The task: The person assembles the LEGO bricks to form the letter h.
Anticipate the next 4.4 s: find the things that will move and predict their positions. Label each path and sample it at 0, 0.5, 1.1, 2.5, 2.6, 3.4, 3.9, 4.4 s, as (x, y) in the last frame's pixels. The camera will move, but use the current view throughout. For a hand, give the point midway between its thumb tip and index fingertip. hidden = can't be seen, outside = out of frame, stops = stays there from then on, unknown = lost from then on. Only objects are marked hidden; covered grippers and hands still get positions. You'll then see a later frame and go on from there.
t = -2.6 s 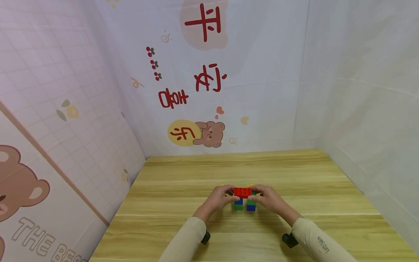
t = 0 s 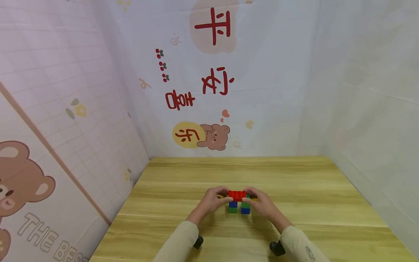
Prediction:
left hand: (233, 198) (233, 198) (233, 197) (218, 192) (217, 191) (219, 193) (222, 193) (223, 196)

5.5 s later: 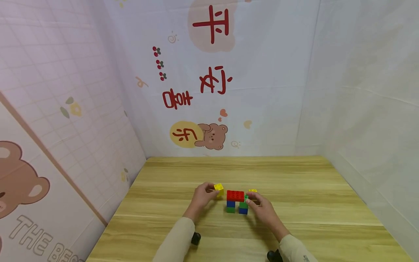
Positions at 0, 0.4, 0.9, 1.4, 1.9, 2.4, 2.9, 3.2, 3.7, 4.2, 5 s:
square yellow LEGO brick: (219, 189) (211, 185) (215, 179) (222, 183) (227, 186) (230, 188) stops
left hand: (217, 191) (210, 186) (213, 179) (221, 183) (225, 186) (228, 188) (230, 189) stops

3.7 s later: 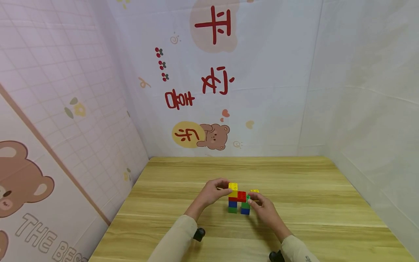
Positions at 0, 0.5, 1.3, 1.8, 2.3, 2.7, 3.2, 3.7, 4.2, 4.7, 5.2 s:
right hand: (248, 199) (248, 199) (248, 199) (248, 199) (248, 199) (248, 199) (248, 199) (264, 193) (261, 194) stops

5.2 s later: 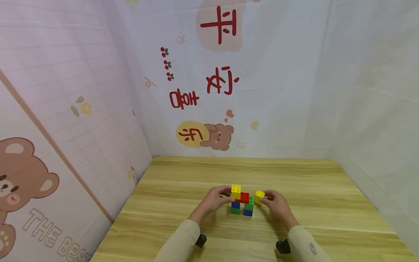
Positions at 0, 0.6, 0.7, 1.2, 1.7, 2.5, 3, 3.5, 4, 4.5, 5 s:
square yellow LEGO brick: (259, 196) (262, 188) (261, 186) (256, 181) (250, 179) (241, 181) (238, 183) stops
right hand: (263, 198) (265, 188) (264, 186) (259, 180) (252, 177) (242, 181) (239, 182) stops

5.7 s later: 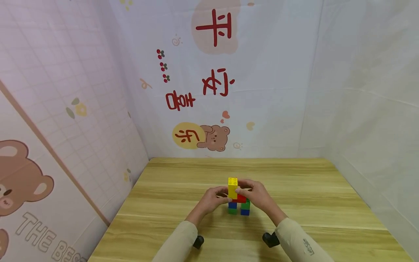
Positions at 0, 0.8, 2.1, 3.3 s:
right hand: (236, 186) (248, 201) (248, 202) (247, 207)

